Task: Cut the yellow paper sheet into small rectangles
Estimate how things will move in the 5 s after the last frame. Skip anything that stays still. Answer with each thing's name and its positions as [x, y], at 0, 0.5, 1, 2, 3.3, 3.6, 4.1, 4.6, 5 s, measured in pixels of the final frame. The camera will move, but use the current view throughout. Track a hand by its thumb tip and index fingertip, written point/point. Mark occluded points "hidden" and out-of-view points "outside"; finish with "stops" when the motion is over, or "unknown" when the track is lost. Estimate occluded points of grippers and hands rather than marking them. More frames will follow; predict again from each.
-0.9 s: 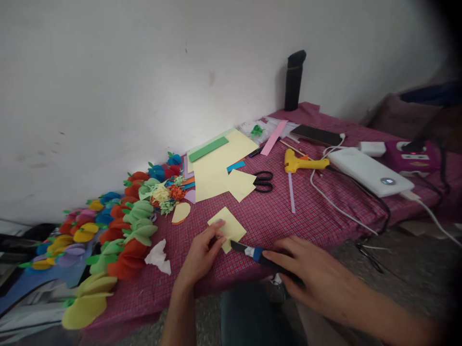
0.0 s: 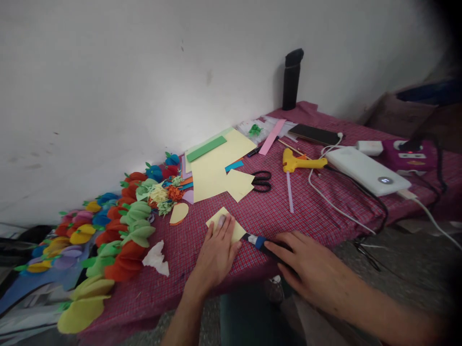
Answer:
blue and black utility knife: [270, 249] [270, 246] [271, 240] [265, 235] [258, 233] [256, 232] [254, 230] [258, 229] [250, 226]
right hand: [286, 262]/[265, 247] [285, 258]/[264, 243] [286, 252]/[265, 237] [277, 246]/[260, 232] [267, 240]/[252, 227] [265, 238]/[251, 226] [262, 236]/[249, 224] [266, 235]/[252, 223] [256, 231]/[244, 220]

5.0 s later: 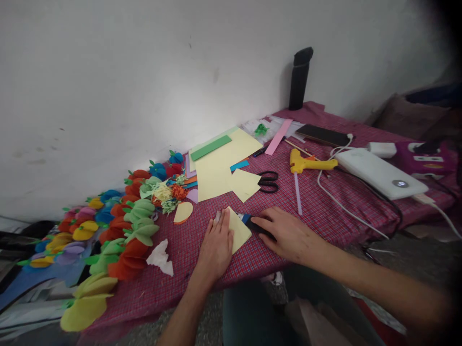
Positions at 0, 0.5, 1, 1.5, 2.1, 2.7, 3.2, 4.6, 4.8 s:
blue and black utility knife: [258, 227] [259, 225] [255, 222] [254, 221] [256, 211] [263, 169] stops
small yellow paper rectangle: [233, 230] [233, 230] [233, 230] [233, 230] [233, 231] [232, 232] [232, 233] [241, 193] [234, 206]
right hand: [263, 233]/[251, 221] [268, 232]/[255, 219] [261, 228]/[250, 217] [260, 227]/[249, 217] [263, 217]/[252, 206] [245, 188]/[244, 180] [227, 218]/[229, 211] [240, 171]/[238, 174] [233, 184]/[231, 185]

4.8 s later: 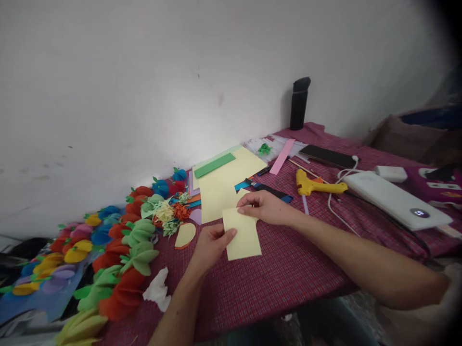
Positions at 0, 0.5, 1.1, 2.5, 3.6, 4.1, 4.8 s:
small yellow paper rectangle: [242, 234] [233, 227] [229, 226] [232, 229] [234, 233] [237, 236] [238, 235]
left hand: [235, 231]/[240, 227] [223, 224]/[224, 216] [226, 224]/[221, 215] [226, 222]/[230, 220] [229, 223]/[236, 223] [233, 225]/[236, 230] [231, 225]/[233, 230]
right hand: [240, 209]/[238, 210] [239, 217]/[235, 220] [240, 218]/[234, 220] [237, 219]/[251, 229] [236, 222]/[251, 228] [236, 222]/[247, 229] [237, 220]/[242, 229]

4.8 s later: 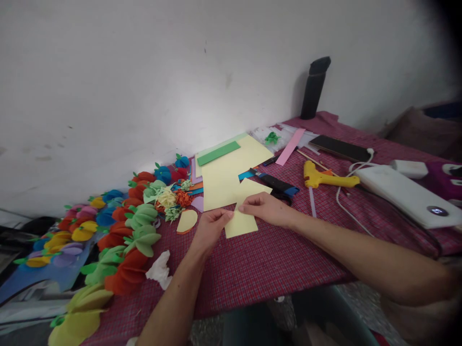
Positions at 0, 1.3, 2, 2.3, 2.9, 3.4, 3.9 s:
small yellow paper rectangle: [240, 223] [238, 212] [235, 223] [237, 228] [220, 222] [235, 227] [241, 221]
left hand: [234, 213]/[236, 218] [228, 209]/[235, 218] [237, 216]/[235, 218] [237, 217]/[237, 220] [222, 213]/[221, 215] [233, 216]/[235, 219] [204, 200]/[209, 200]
right hand: [240, 209]/[245, 218] [242, 215]/[246, 220] [239, 225]/[248, 232] [242, 216]/[245, 223] [247, 207]/[251, 214] [241, 215]/[245, 220] [247, 208]/[253, 212]

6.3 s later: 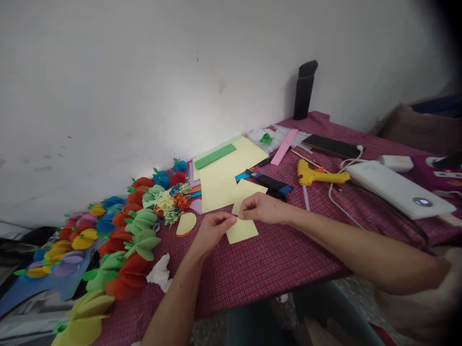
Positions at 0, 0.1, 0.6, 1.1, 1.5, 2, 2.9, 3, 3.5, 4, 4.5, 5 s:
small yellow paper rectangle: [241, 230] [240, 230] [238, 230] [234, 226] [240, 221] [235, 227] [233, 229] [231, 229] [240, 222] [240, 227] [238, 228] [243, 228]
left hand: [236, 219]/[239, 221] [236, 220]/[238, 224] [234, 218]/[236, 223] [228, 216]/[230, 221] [216, 214]/[219, 218] [230, 222]/[233, 222] [228, 223]/[231, 223] [228, 222]/[231, 223] [227, 220]/[230, 221] [233, 220]/[237, 223] [234, 221]/[238, 225] [230, 218]/[235, 220]
right hand: [241, 217]/[241, 220] [241, 219]/[241, 222] [237, 215]/[238, 219] [239, 208]/[238, 210] [240, 208]/[244, 210] [237, 216]/[240, 217] [241, 211]/[244, 213] [243, 206]/[245, 208] [240, 211]/[243, 214] [238, 215]/[241, 219] [236, 221]/[237, 224] [240, 216]/[244, 220]

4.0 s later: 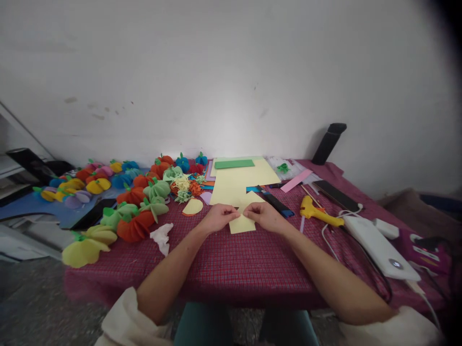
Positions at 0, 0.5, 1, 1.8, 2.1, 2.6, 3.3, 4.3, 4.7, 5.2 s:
small yellow paper rectangle: [242, 223] [240, 224] [245, 225] [241, 226] [248, 220] [242, 229] [238, 234] [234, 233] [233, 241] [233, 239]
crumpled white tissue: [161, 237] [161, 237] [161, 237] [161, 237] [161, 237] [161, 237] [161, 237] [161, 237] [171, 226] [196, 170]
left hand: [239, 215]/[240, 220] [239, 216]/[240, 222] [238, 212]/[240, 217] [237, 217]/[237, 222] [231, 214]/[230, 221] [239, 221]/[233, 230] [224, 232]/[222, 242] [178, 241]/[181, 230] [172, 233]/[175, 225] [199, 177]/[196, 175]
right hand: [245, 213]/[244, 217] [241, 216]/[240, 220] [246, 214]/[247, 219] [245, 213]/[243, 217] [249, 210]/[250, 215] [247, 216]/[246, 220] [242, 220]/[241, 224] [237, 221]/[238, 226] [236, 233]/[231, 229] [238, 230]/[233, 232]

